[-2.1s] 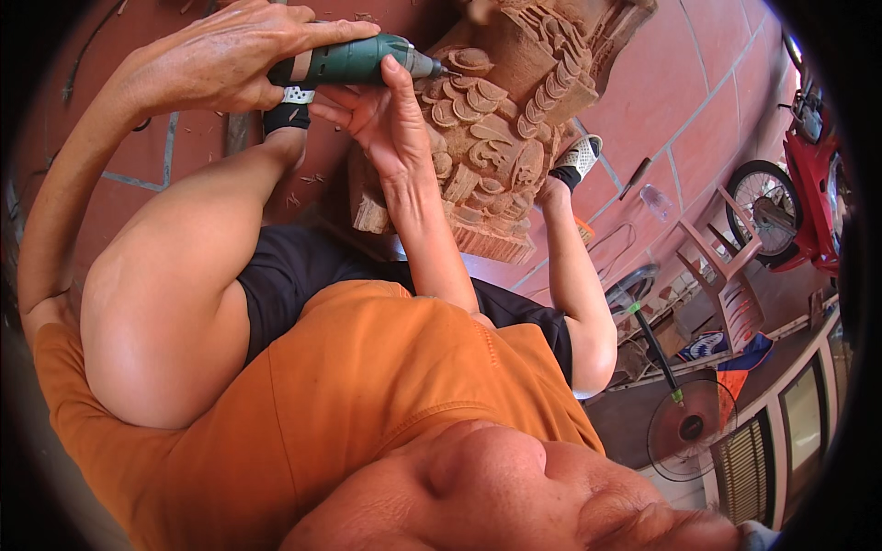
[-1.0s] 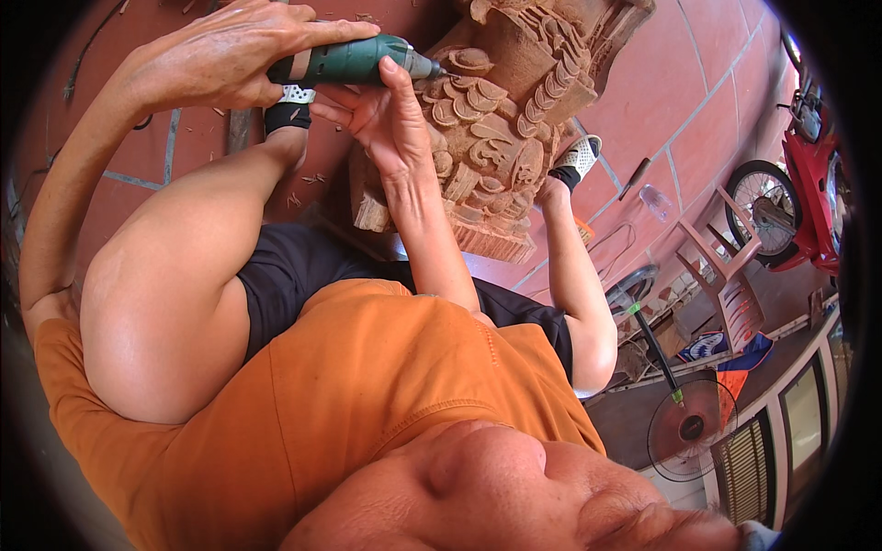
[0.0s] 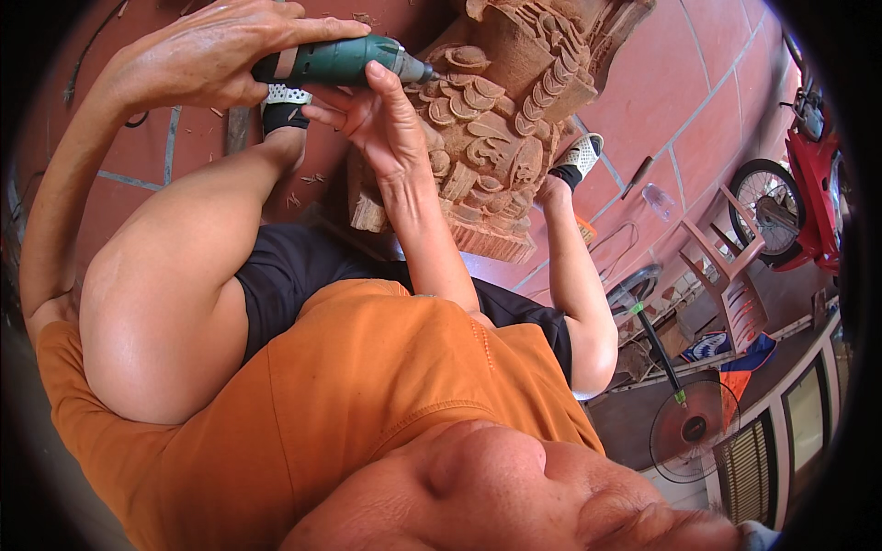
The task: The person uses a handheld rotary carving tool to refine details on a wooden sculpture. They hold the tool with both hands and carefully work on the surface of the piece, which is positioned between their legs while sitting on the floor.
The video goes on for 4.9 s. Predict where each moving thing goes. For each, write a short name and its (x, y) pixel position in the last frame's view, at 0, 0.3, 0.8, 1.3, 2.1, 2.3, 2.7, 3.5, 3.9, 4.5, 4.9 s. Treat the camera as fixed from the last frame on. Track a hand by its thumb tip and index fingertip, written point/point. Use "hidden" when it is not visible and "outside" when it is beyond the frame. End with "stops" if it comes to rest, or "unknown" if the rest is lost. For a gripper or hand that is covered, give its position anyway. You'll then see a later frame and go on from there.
green rotary carving tool: (339, 62) (345, 58) (359, 54) (361, 55) (358, 55) (358, 56) (356, 56) (343, 61) (337, 61) (339, 58) (347, 59)
left hand: (259, 82)/(366, 22) (259, 79)/(367, 21) (288, 81)/(379, 13) (282, 86)/(384, 15) (290, 76)/(378, 16) (291, 77)/(384, 15) (278, 75)/(379, 16) (263, 78)/(370, 21) (252, 77)/(364, 22) (249, 80)/(359, 21) (260, 83)/(367, 23)
right hand: (372, 66)/(338, 45) (388, 57)/(341, 41) (404, 51)/(351, 38) (402, 50)/(349, 40) unknown

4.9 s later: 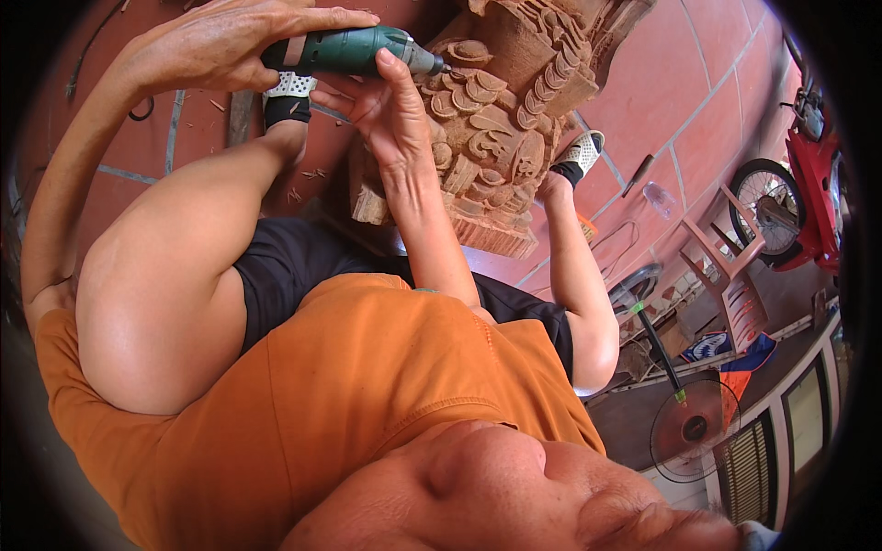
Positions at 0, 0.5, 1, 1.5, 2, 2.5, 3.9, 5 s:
green rotary carving tool: (350, 51) (359, 51) (351, 54) (351, 55) (343, 56) (339, 56) (337, 55) (333, 61)
left hand: (263, 74)/(370, 16) (281, 71)/(382, 13) (275, 73)/(376, 16) (280, 77)/(375, 19) (272, 75)/(369, 20) (265, 75)/(363, 19) (259, 76)/(359, 18) (259, 84)/(356, 23)
right hand: (381, 55)/(353, 35) (393, 52)/(357, 36) (386, 57)/(352, 38) (383, 61)/(357, 39) (375, 60)/(348, 41) (373, 53)/(343, 39) (370, 56)/(336, 41) (363, 63)/(335, 48)

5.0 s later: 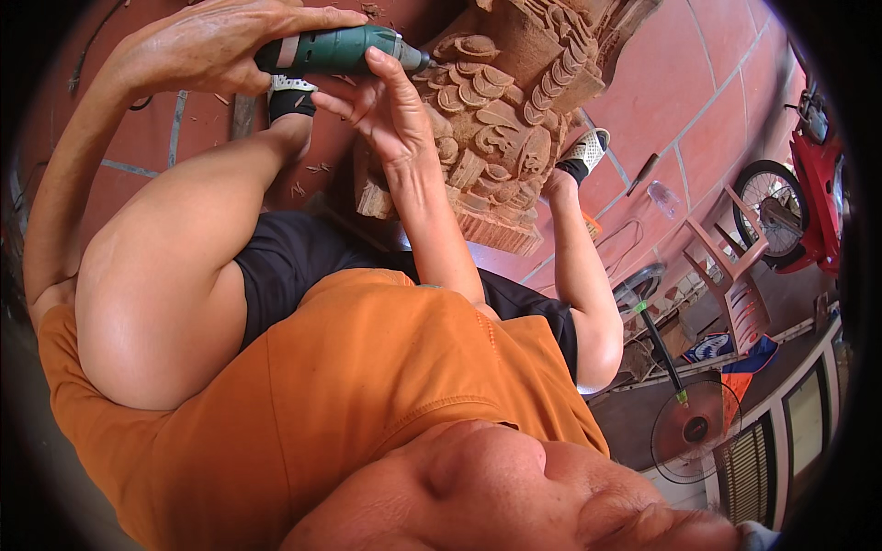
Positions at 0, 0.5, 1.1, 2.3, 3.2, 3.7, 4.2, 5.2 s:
left hand: (264, 73)/(362, 13) (259, 72)/(359, 9) (266, 68)/(362, 8) (268, 71)/(362, 9) (251, 65)/(356, 12) (252, 64)/(357, 12) (267, 72)/(362, 9) (267, 55)/(369, 5)

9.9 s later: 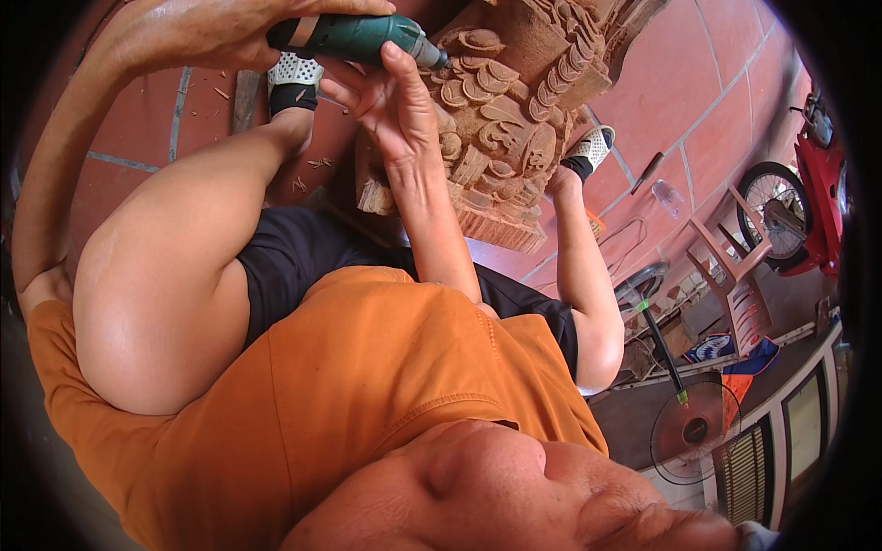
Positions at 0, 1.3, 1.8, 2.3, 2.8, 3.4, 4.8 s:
green rotary carving tool: (356, 39) (362, 41) (363, 42) (364, 42) (366, 43) (366, 47) (375, 48)
left hand: (278, 39)/(376, 3) (286, 57)/(398, 7) (283, 60)/(398, 6) (284, 62)/(401, 8) (290, 61)/(406, 9) (284, 65)/(401, 10) (278, 68)/(412, 14)
right hand: (384, 50)/(359, 23) (391, 48)/(365, 24) (393, 48)/(366, 26) (394, 50)/(368, 26) (397, 52)/(368, 28) (397, 53)/(369, 30) (426, 37)/(382, 17)

